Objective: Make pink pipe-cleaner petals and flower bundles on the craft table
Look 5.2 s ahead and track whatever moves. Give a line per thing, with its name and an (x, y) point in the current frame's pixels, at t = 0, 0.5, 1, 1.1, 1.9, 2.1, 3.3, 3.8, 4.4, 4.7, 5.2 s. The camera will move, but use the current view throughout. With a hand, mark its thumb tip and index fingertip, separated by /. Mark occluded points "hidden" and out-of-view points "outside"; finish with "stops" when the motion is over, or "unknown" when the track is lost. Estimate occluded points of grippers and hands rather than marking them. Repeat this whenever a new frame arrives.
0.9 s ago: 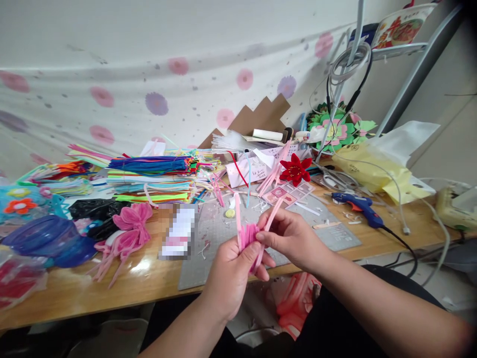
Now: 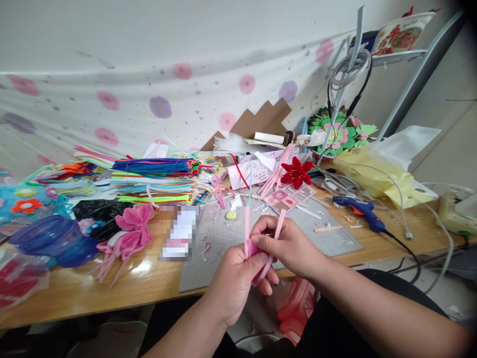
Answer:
pink pipe-cleaner petal: (257, 262) (261, 265) (262, 263) (260, 265) (260, 280) (265, 278) (262, 300) (250, 271) (251, 279) (248, 291) (241, 297)
left hand: (270, 250)/(274, 263) (272, 251)/(275, 267) (260, 244)/(265, 256) (258, 242)/(256, 254) (265, 256)/(264, 261) (268, 254)/(270, 255) (280, 275)/(276, 279) (258, 244)/(258, 251) (263, 259)/(257, 270) (267, 275)/(261, 278) (263, 275)/(261, 278)
right hand: (250, 240)/(254, 243) (251, 238)/(256, 241) (255, 235)/(262, 239) (253, 235)/(261, 241) (256, 247)/(259, 244) (258, 245)/(259, 245) (261, 259)/(264, 255) (255, 266)/(248, 239) (257, 264)/(258, 254) (257, 274)/(251, 266) (259, 275)/(255, 269)

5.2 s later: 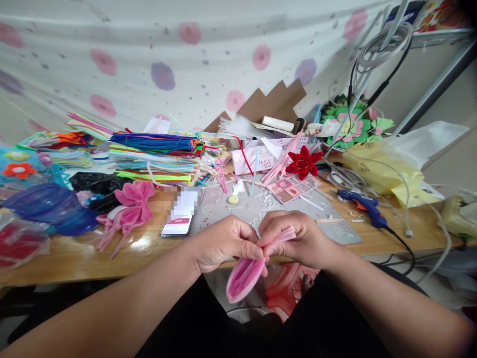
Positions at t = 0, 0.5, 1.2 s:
pink pipe-cleaner petal: (246, 276) (238, 264) (245, 226)
left hand: (270, 258)/(266, 260) (261, 253)/(251, 254) (248, 225)/(242, 236)
right hand: (265, 257)/(261, 252) (257, 247)/(258, 245) (259, 221)/(262, 224)

